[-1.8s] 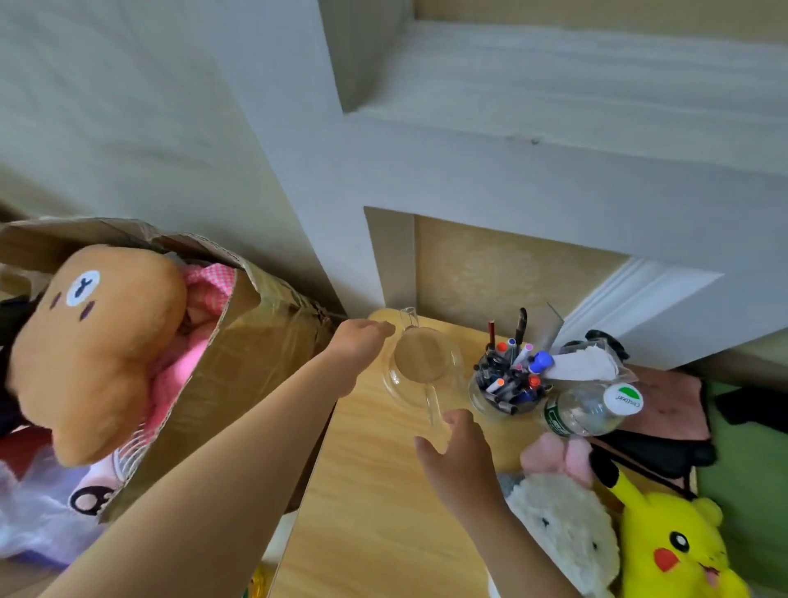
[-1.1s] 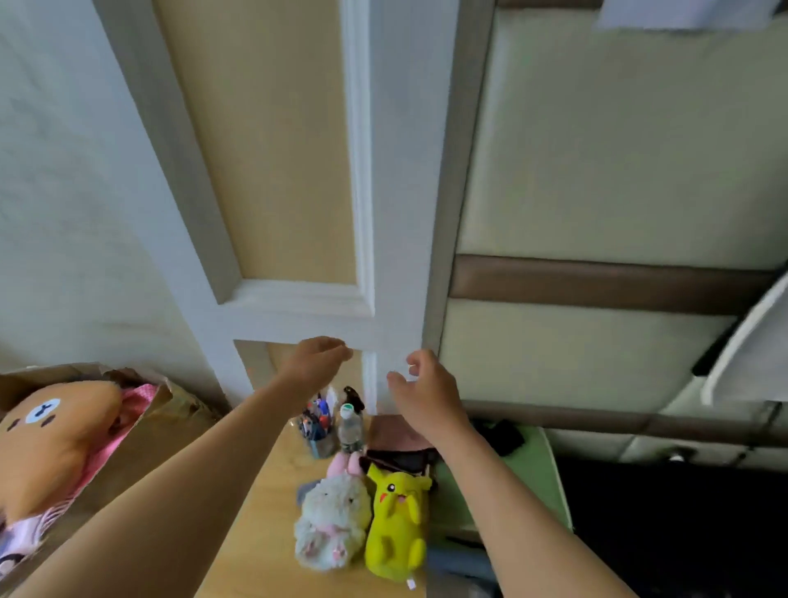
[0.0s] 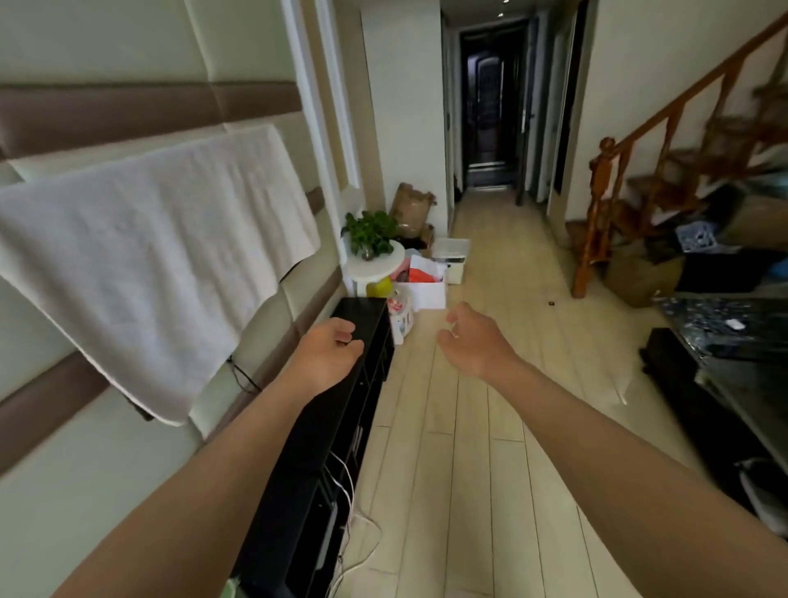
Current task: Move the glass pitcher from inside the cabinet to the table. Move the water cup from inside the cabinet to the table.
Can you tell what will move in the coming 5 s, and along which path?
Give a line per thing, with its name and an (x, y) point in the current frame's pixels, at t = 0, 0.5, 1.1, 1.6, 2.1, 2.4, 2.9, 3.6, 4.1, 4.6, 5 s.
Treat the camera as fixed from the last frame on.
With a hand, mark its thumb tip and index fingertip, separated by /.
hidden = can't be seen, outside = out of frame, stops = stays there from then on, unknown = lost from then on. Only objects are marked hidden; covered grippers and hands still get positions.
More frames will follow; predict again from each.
left hand: (360, 342)/(353, 328) (409, 310)/(401, 303) (395, 303)/(387, 299) (370, 277)/(366, 276) (397, 255)/(391, 255) (416, 238)/(409, 239) (408, 239)/(401, 240) (405, 342)/(399, 342) (392, 356)/(380, 356) (385, 352)/(386, 353) (390, 353)/(378, 357)
right hand: (443, 328)/(450, 323) (494, 298)/(494, 296) (458, 295)/(459, 293) (427, 267)/(429, 266) (443, 239)/(442, 239) (454, 222)/(453, 223) (437, 225)/(437, 226) (400, 332)/(400, 332) (393, 350)/(390, 344) (386, 350)/(378, 343) (388, 350)/(381, 338)

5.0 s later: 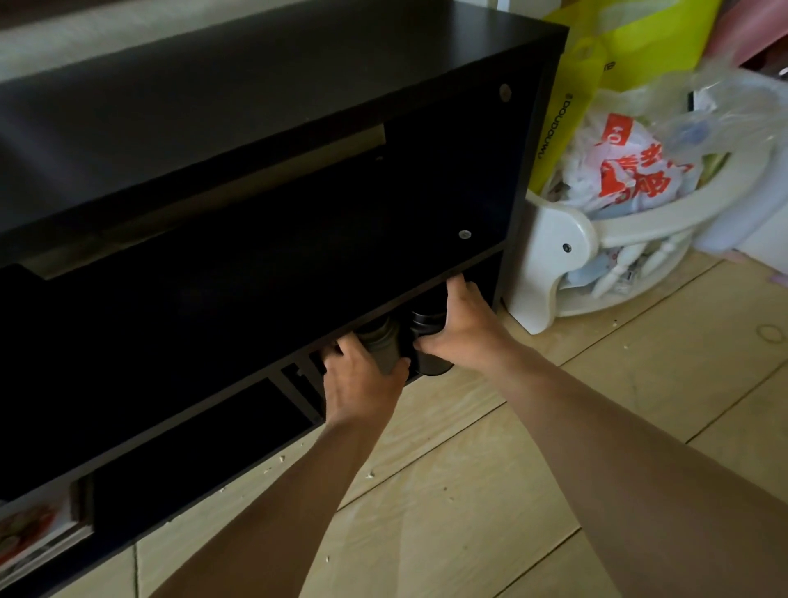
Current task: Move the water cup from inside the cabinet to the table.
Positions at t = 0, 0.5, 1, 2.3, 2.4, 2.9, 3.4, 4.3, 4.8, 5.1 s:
olive green thermos cup: (382, 346) (390, 350) (421, 392) (546, 66) hidden hidden hidden hidden hidden hidden
black thermos cup: (430, 335) (436, 337) (476, 355) outside hidden hidden hidden hidden hidden hidden
left hand: (405, 358)/(351, 338) (410, 342)/(378, 338) (452, 401)/(399, 344) (639, 205)/(405, 59) unknown
right hand: (413, 339)/(435, 272) (420, 347)/(437, 283) (456, 367)/(470, 300) (756, 113)/outside unknown

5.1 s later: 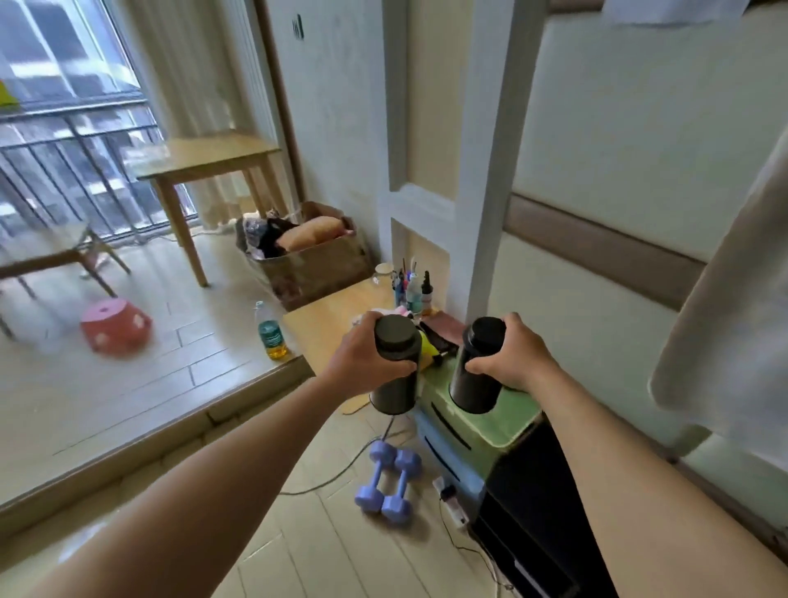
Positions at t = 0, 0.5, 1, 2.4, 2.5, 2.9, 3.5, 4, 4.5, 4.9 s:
olive green thermos cup: (395, 363) (363, 296) (332, 254) (350, 272) (353, 274) (359, 281) stops
black thermos cup: (479, 364) (428, 298) (374, 271) (369, 278) (370, 280) (374, 286) stops
left hand: (413, 366)/(390, 323) (377, 300)/(356, 265) (341, 260)/(332, 235) (348, 280)/(353, 265) (350, 282)/(356, 269) (355, 288)/(362, 276) (354, 293)/(363, 280) (352, 273)/(364, 253) (364, 295)/(384, 277) (380, 376)/(415, 361)
right hand: (466, 368)/(492, 330) (416, 298)/(439, 270) (365, 267)/(390, 250) (360, 280)/(380, 274) (362, 282)/(383, 276) (366, 289)/(386, 281) (368, 291)/(386, 283) (365, 274)/(388, 274) (383, 312)/(417, 319) (370, 470)/(406, 518)

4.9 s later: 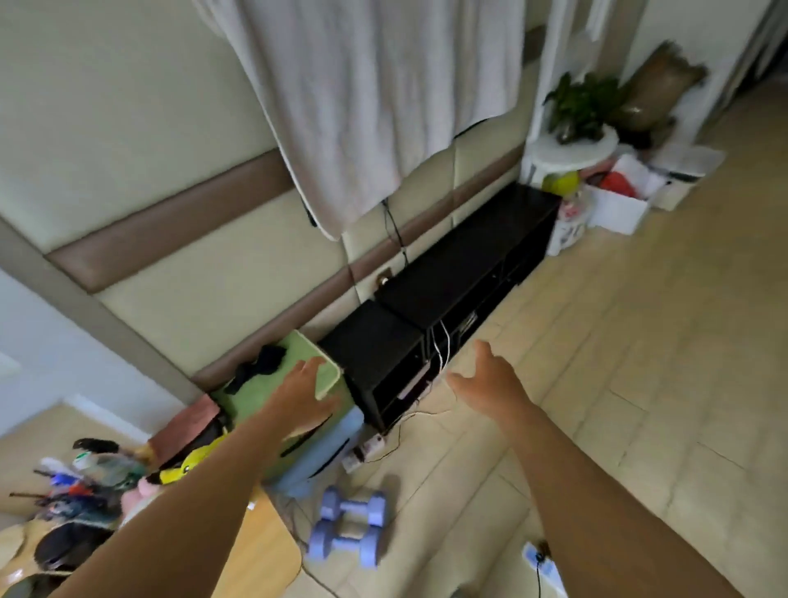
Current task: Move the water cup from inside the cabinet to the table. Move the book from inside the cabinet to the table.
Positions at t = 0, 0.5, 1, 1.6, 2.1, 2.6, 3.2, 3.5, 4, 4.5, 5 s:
left hand: (340, 392)/(321, 359) (409, 363)/(397, 326) (414, 320)/(405, 286) (523, 215)/(499, 198) (525, 196)/(506, 193) (518, 257)/(506, 256) (479, 320)/(472, 316) (469, 324)/(465, 326) (460, 331)/(456, 330) stops
right hand: (450, 372)/(474, 343) (535, 380)/(564, 354) (506, 327)/(538, 305) (608, 223)/(624, 208) (593, 208)/(599, 201) (538, 261)/(540, 258) (491, 302)/(490, 302) (491, 312)/(489, 307) (479, 317)/(477, 311) stops

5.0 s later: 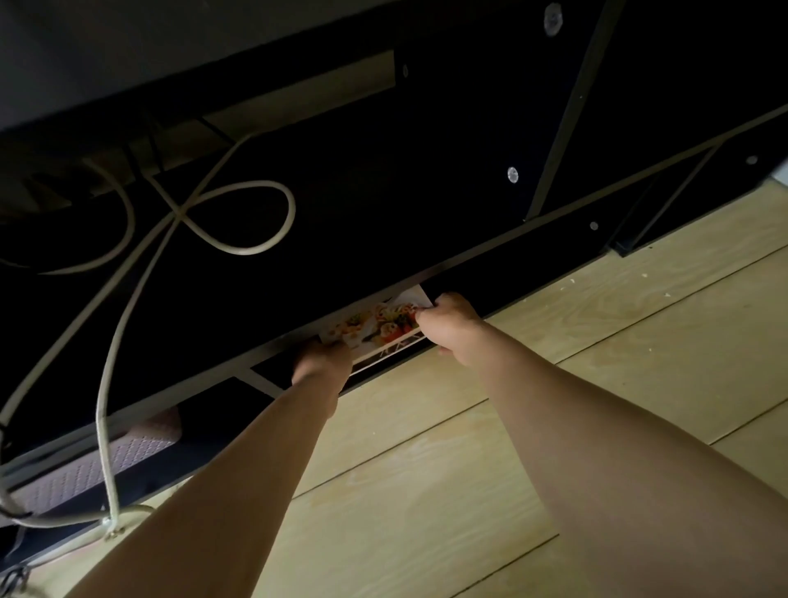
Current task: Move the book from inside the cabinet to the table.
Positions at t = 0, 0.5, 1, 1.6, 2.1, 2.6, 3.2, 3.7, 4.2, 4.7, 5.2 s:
stack of books with salad cookbook cover: (379, 327) (402, 338) (438, 380) (463, 412) (413, 484) (379, 509) (459, 526) hidden hidden hidden hidden
left hand: (341, 359)/(332, 344) (379, 345)/(368, 363) (414, 391)/(400, 386) (418, 384)/(418, 412) (373, 436)/(346, 450) (336, 460)/(310, 469) (397, 454)/(374, 476) unknown
right hand: (421, 312)/(426, 303) (457, 334)/(459, 334) (469, 365)/(479, 388) (490, 335)/(505, 343) (423, 410)/(440, 407) (385, 431)/(416, 413) (468, 420)/(495, 400) unknown

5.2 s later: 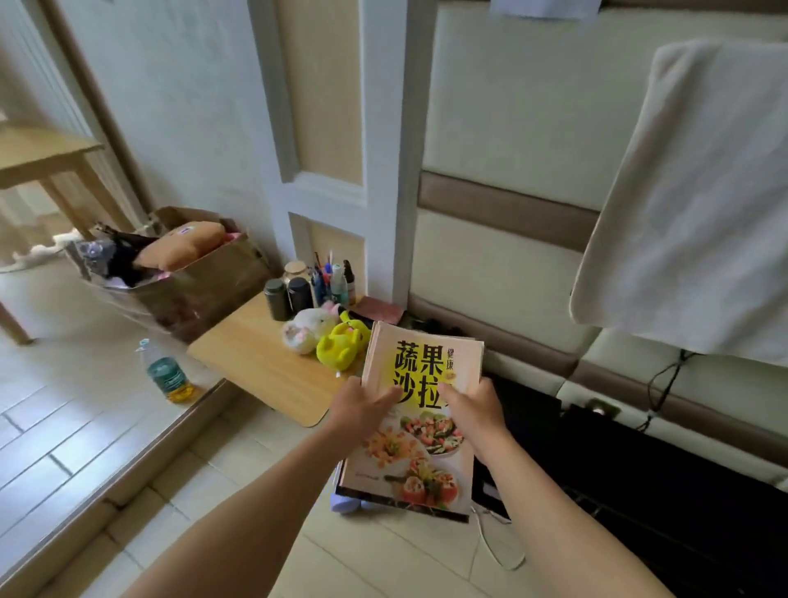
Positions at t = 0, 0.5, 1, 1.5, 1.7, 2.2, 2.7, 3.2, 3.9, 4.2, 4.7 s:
stack of books with salad cookbook cover: (415, 419) (287, 386) (269, 354) (283, 368) (282, 366) (293, 372) (293, 375) (291, 360) (291, 360) (291, 360) hidden
left hand: (401, 387)/(380, 395) (277, 360)/(261, 374) (265, 339)/(245, 348) (286, 363)/(281, 356) (295, 370)/(305, 361) (302, 378)/(316, 367) (302, 379)/(315, 368) (307, 364)/(319, 358) (377, 402)/(381, 397) (426, 438)/(435, 432) (490, 446)/(494, 440)
right hand: (437, 382)/(449, 382) (313, 352)/(332, 351) (291, 343)/(306, 350) (296, 387)/(298, 402) (276, 391)/(272, 402) (284, 397)/(282, 413) (286, 399)/(269, 414) (337, 407)/(329, 415) (414, 480)/(432, 499) (464, 524)/(481, 546) (519, 503)/(529, 517)

